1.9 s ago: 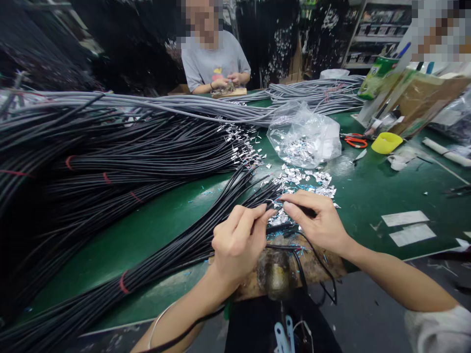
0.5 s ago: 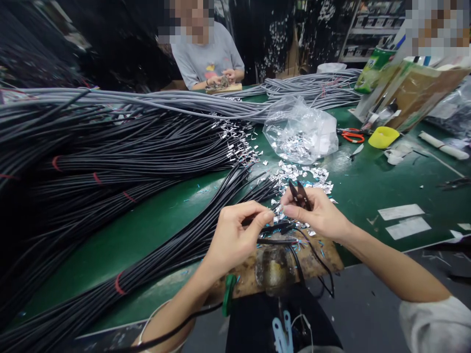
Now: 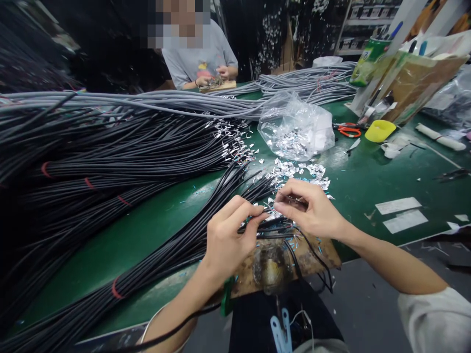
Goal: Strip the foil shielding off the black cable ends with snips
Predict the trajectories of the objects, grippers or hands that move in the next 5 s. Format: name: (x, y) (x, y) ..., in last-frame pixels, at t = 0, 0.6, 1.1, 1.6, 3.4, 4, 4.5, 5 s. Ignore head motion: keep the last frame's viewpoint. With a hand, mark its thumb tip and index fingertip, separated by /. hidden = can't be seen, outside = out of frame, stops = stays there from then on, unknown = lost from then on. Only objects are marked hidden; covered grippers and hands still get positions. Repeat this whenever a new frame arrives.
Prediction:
black thread snips: (296, 202) (290, 192) (301, 201) (285, 205) hidden (332, 158) (307, 204) (305, 197)
left hand: (260, 213)/(264, 219) (268, 214)/(270, 216) (266, 211)/(260, 236) (268, 219)/(267, 229) (264, 206)/(269, 224) (269, 212)/(264, 218) stops
right hand: (276, 206)/(278, 208) (274, 205)/(280, 213) (276, 208)/(277, 207) (273, 225)/(279, 223) unknown

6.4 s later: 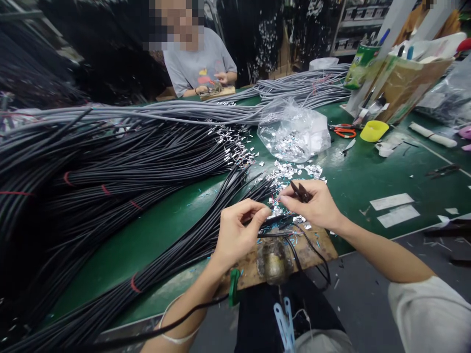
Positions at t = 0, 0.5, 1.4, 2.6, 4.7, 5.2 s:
black thread snips: (301, 193) (304, 202) (293, 201) (293, 203) (301, 183) (295, 187)
black cable with foil end: (263, 211) (261, 206) (260, 206) (264, 203) (276, 191) (272, 197)
left hand: (269, 210)/(269, 217) (263, 206)/(264, 214) (264, 208)/(265, 215) (270, 208)/(265, 199) unknown
right hand: (280, 200)/(280, 204) (282, 202)/(280, 206) (276, 205)/(266, 199) (274, 205)/(272, 204) (285, 191)/(284, 186) (282, 192)/(280, 188)

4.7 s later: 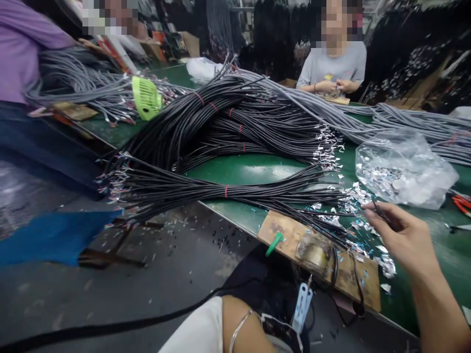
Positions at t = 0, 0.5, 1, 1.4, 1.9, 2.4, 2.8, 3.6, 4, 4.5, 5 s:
black thread snips: (388, 218) (374, 216) (382, 218) (389, 219) (399, 221) (412, 227) (398, 226) (405, 231) (418, 232) (397, 250) (444, 225)
black cable with foil end: (352, 207) (343, 208) (336, 230) (337, 231) hidden hidden hidden hidden hidden hidden hidden
black cable with foil end: hidden hidden hidden (327, 199) (351, 199) (370, 205) (364, 204) (364, 204) (365, 208) (369, 214) (362, 230)
right hand: (364, 213)/(363, 208) (358, 212)/(355, 207) (347, 237)/(340, 239) (348, 240)/(343, 241) (382, 212)/(378, 204) (387, 211)/(382, 205) (378, 214)/(377, 202) (381, 214)/(373, 203) (391, 214)/(381, 206) (390, 226)/(380, 220) (404, 207)/(394, 217)

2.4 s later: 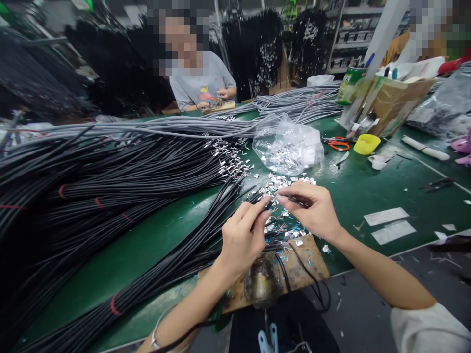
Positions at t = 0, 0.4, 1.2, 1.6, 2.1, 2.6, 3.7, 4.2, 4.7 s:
black thread snips: (300, 201) (292, 207) (296, 210) (301, 207) (297, 235) (312, 187) (303, 210) (287, 245) (295, 215)
black cable with foil end: (266, 203) (262, 206) (261, 206) (258, 215) (269, 214) (272, 232) (261, 218) (260, 220) (248, 211)
left hand: (265, 213)/(272, 198) (260, 211)/(269, 212) (261, 214)/(265, 211) (262, 218)/(263, 221) (265, 219)/(270, 216) (278, 224)/(275, 244) (263, 219)/(261, 224) (263, 218)/(263, 222) (247, 213)/(244, 220)
right hand: (279, 201)/(274, 197) (275, 207)/(269, 197) (274, 208)/(267, 201) (278, 205)/(270, 201) (284, 215)/(276, 214) (283, 191)/(287, 201) (277, 211)/(274, 211) (276, 226)/(268, 216) (278, 207)/(264, 197)

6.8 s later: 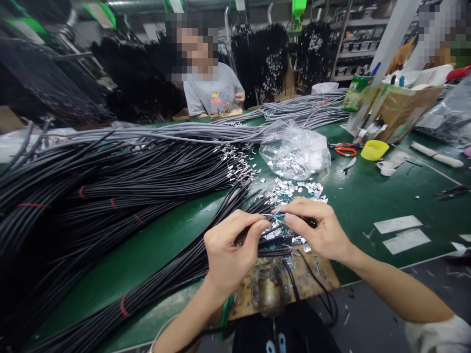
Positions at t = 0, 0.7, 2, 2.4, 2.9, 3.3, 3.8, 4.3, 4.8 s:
black thread snips: (309, 222) (311, 222) (299, 204) (297, 198) (314, 196) (308, 211) (301, 197) (316, 205) (313, 214)
left hand: (263, 221)/(268, 225) (264, 218)/(268, 229) (273, 212)/(270, 235) (273, 213)/(268, 236) (270, 214)/(265, 238) (271, 216)/(270, 233) (274, 216)/(269, 229) (268, 215)/(260, 240) (273, 222)/(271, 231)
right hand: (284, 219)/(271, 215) (287, 216)/(275, 210) (283, 210)/(286, 217) (280, 203)/(286, 214) (284, 203)/(287, 207) (281, 213)/(287, 216) (282, 210)/(286, 216) (295, 198)/(289, 197) (288, 211)/(285, 212)

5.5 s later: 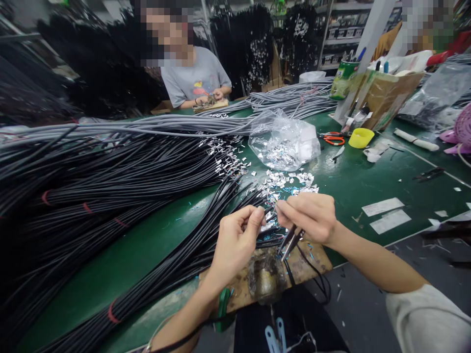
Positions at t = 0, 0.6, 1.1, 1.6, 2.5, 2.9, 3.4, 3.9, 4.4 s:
black thread snips: (291, 240) (307, 203) (305, 200) (300, 203) (304, 205) (303, 196) (303, 209) (300, 210) (290, 224)
left hand: (263, 209)/(261, 230) (262, 213)/(263, 220) (259, 216)/(257, 221) (262, 218)/(261, 223) (260, 218)/(260, 221) (260, 218)/(259, 222) (260, 216)/(259, 221) (258, 214)/(261, 222) (258, 211)/(262, 225)
right hand: (278, 215)/(274, 217) (281, 202)/(277, 199) (278, 201)/(274, 203) (279, 202)/(277, 204) (279, 204)/(270, 200) (278, 202)/(270, 195) (282, 207)/(274, 190) (279, 209)/(277, 206) (281, 214)/(277, 216)

